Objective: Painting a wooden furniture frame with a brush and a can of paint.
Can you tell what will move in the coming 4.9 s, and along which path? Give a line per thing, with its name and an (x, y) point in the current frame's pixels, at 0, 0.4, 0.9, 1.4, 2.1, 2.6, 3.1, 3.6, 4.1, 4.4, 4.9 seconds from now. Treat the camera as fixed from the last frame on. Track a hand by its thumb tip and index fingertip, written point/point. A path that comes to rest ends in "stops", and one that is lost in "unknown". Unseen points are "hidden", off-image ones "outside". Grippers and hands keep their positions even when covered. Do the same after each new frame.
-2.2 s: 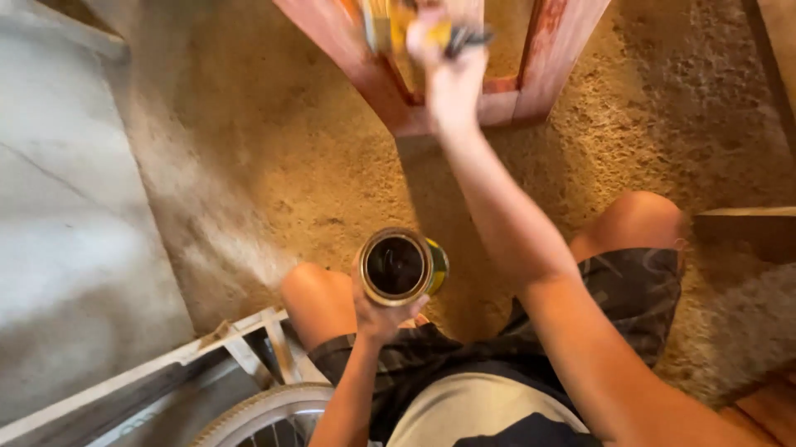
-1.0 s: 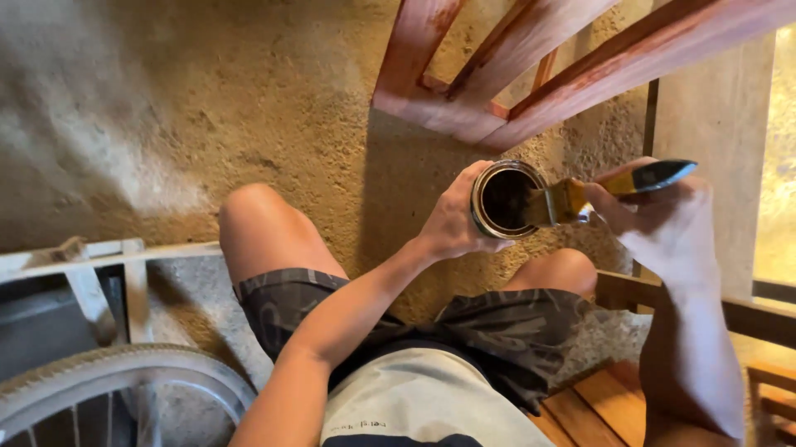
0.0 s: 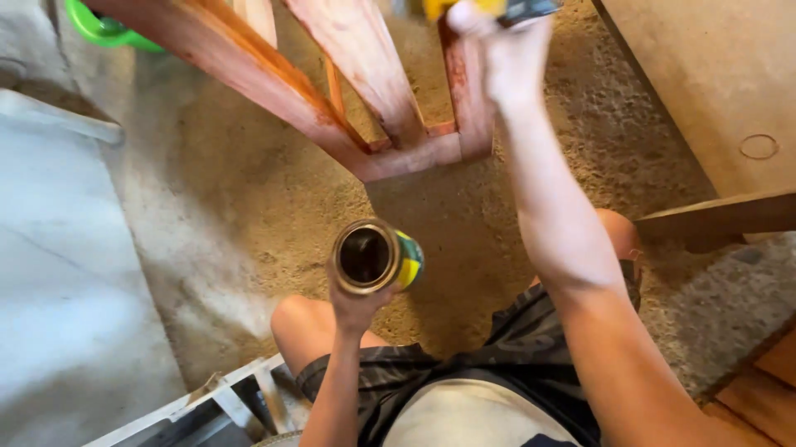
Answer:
green and yellow paint can: (376, 257) (357, 282) (355, 283) (353, 279) (355, 273) (361, 265) (367, 265) (367, 271) (377, 254) (263, 230) hidden
paintbrush with yellow and black handle: (458, 107) (445, 63) (448, 119) (449, 120) (437, 128) (431, 53) (432, 70) (433, 83) (506, 114) (718, 47) outside
left hand: (397, 282)/(347, 245) (377, 301)/(331, 270) (373, 303)/(326, 268) (369, 303)/(324, 265) (372, 294)/(328, 257) (378, 292)/(338, 256) (386, 291)/(337, 252) (388, 295)/(339, 257) (402, 308)/(337, 217) (327, 390)/(167, 112) unknown

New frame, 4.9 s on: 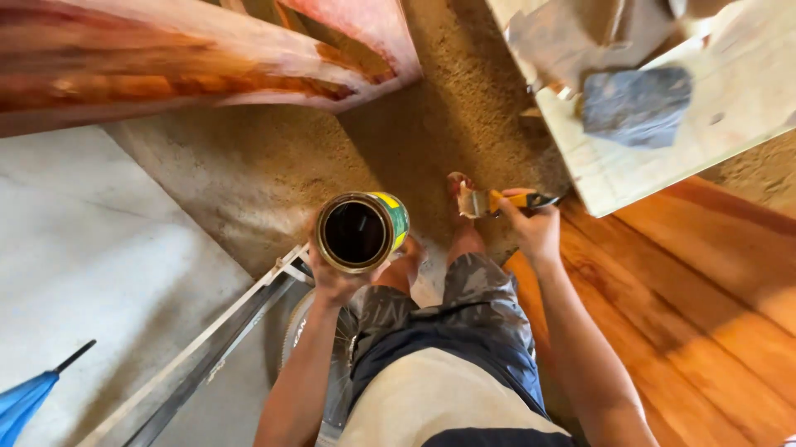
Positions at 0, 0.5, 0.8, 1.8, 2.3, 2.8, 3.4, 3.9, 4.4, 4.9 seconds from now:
green and yellow paint can: (361, 231) (403, 219) (418, 224) (458, 217) (337, 238) (243, 324) (264, 325) (256, 318) (263, 327) (258, 325)
paintbrush with yellow and black handle: (500, 201) (497, 175) (437, 217) (524, 317) (466, 103) (316, 60) (243, 55) (198, 59) (246, 44) (275, 45)
left hand: (392, 255)/(329, 201) (435, 255)/(380, 195) (455, 259)/(367, 190) (492, 261)/(402, 186) (390, 269)/(294, 218) (283, 342)/(200, 323) (296, 346)/(204, 315) (294, 351)/(206, 327) (297, 353)/(211, 325) (295, 348)/(208, 315)
right hand: (500, 199)/(505, 193) (492, 185)/(495, 161) (415, 223)/(408, 214) (498, 292)/(518, 311) (455, 121)/(461, 109) (318, 67)/(328, 51) (259, 75)/(263, 49) (209, 92)/(201, 58) (235, 72)/(245, 30) (286, 47)/(299, 36)

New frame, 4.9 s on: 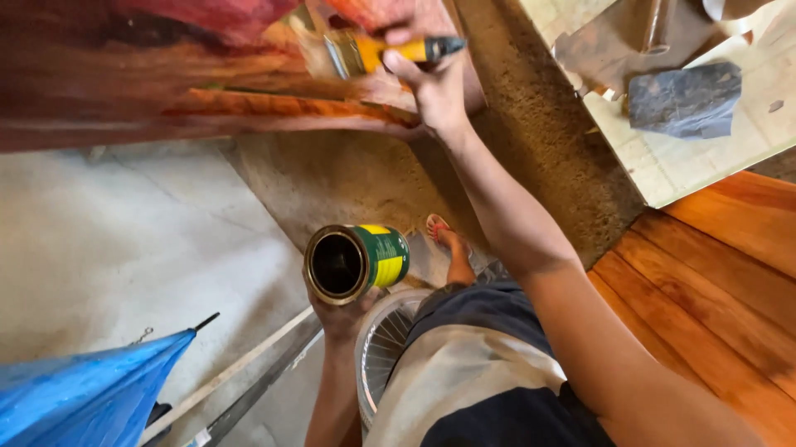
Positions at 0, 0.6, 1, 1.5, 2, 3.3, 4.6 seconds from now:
green and yellow paint can: (353, 262) (352, 264) (350, 255) (354, 256) (359, 254) (437, 230) (398, 269)
paintbrush with yellow and black handle: (383, 52) (419, 82) (420, 79) (412, 63) (422, 77) (453, 195) (371, 293)
left hand: (378, 284)/(320, 249) (379, 283)/(321, 250) (370, 285)/(321, 252) (374, 282)/(321, 249) (382, 286)/(324, 253) (462, 263)/(403, 211) (431, 300)/(362, 252)
right hand: (390, 53)/(398, 46) (416, 82)/(421, 74) (423, 84)/(425, 76) (422, 67)/(426, 57) (421, 79)/(425, 72) (454, 194)/(451, 178) (364, 288)/(369, 287)

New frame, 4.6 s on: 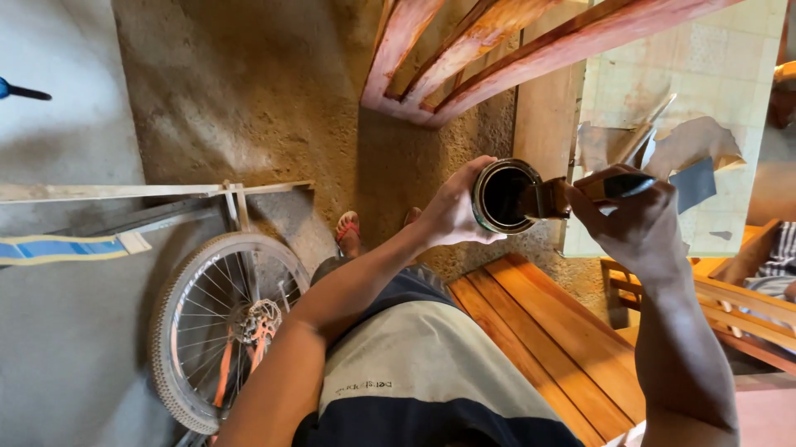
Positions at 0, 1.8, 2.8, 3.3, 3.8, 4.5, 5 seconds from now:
green and yellow paint can: (507, 196) (348, 208) (331, 210) (318, 204) (327, 198) (347, 205) (370, 194)
paintbrush with yellow and black handle: (575, 195) (491, 34) (435, 40) (482, 28) (602, 39) (503, 23) (450, 96)
left hand: (500, 239)/(494, 163) (360, 231)/(328, 181) (345, 233)/(309, 183) (334, 228)/(298, 175) (340, 226)/(305, 172) (360, 230)/(328, 175) (380, 220)/(355, 163)
right hand: (569, 187)/(577, 190) (476, 34)/(481, 26) (435, 14)/(437, 7) (499, 12)/(491, 28) (592, 39)/(576, 5) outside/(502, 10) (427, 102)/(439, 88)

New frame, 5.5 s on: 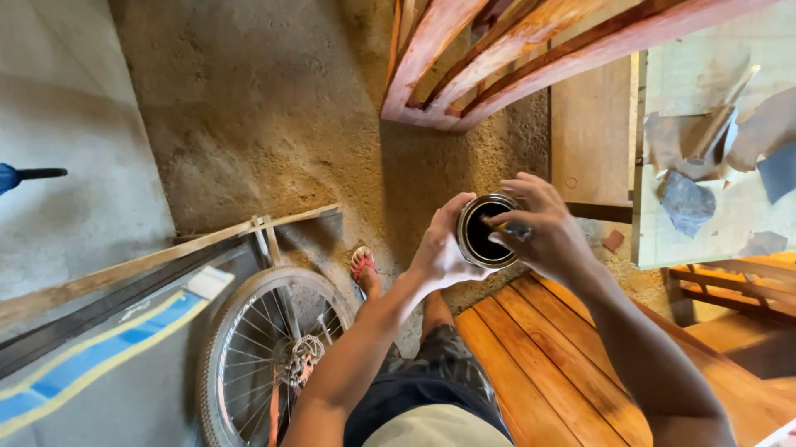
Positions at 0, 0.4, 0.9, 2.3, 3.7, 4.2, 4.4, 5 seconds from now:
green and yellow paint can: (490, 231) (513, 220) (532, 192) (392, 180) (381, 153) (375, 146) (379, 143) (397, 156)
paintbrush with yellow and black handle: (507, 227) (589, 219) (650, 191) (478, 82) hidden (550, 80) (442, 81) (440, 127)
left hand: (485, 278)/(470, 200) (513, 260)/(491, 187) (536, 227)/(512, 165) (403, 200)/(372, 163) (391, 172)/(368, 142) (387, 161)/(364, 133) (389, 160)/(367, 131) (402, 173)/(387, 142)
right hand: (502, 237)/(497, 223) (574, 217)/(584, 211) (638, 187)/(650, 179) (474, 68)/(482, 61) unknown

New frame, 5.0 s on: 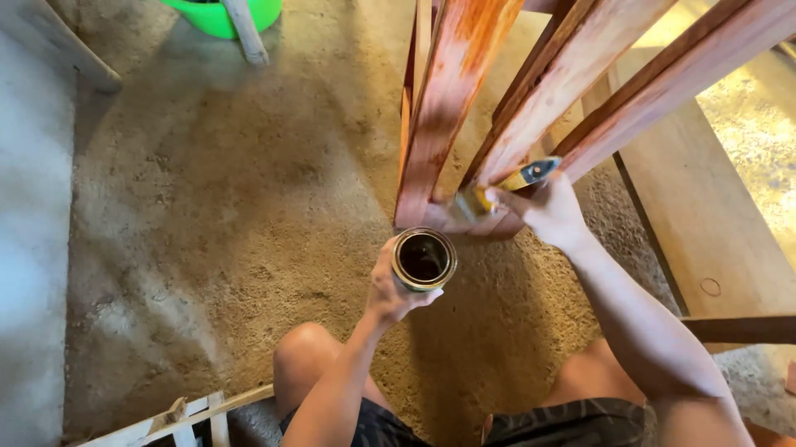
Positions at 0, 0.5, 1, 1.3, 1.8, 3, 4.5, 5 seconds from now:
green and yellow paint can: (423, 260) (455, 274) (461, 274) (460, 272) (394, 255) (357, 256) stops
paintbrush with yellow and black handle: (500, 190) (465, 262) (502, 253) (518, 254) (492, 196) (423, 192) (467, 161) (479, 129)
left hand: (437, 290)/(402, 236) (473, 302)/(441, 251) (472, 312)/(438, 250) (471, 309)/(437, 248) (415, 281)/(371, 237) (381, 279)/(333, 243) stops
right hand: (480, 200)/(489, 188) (450, 276)/(453, 261) (490, 251)/(495, 252) (506, 251)/(514, 250) (489, 200)/(496, 192) (435, 211)/(431, 219) (528, 150)/(516, 148) (500, 121)/(505, 124)

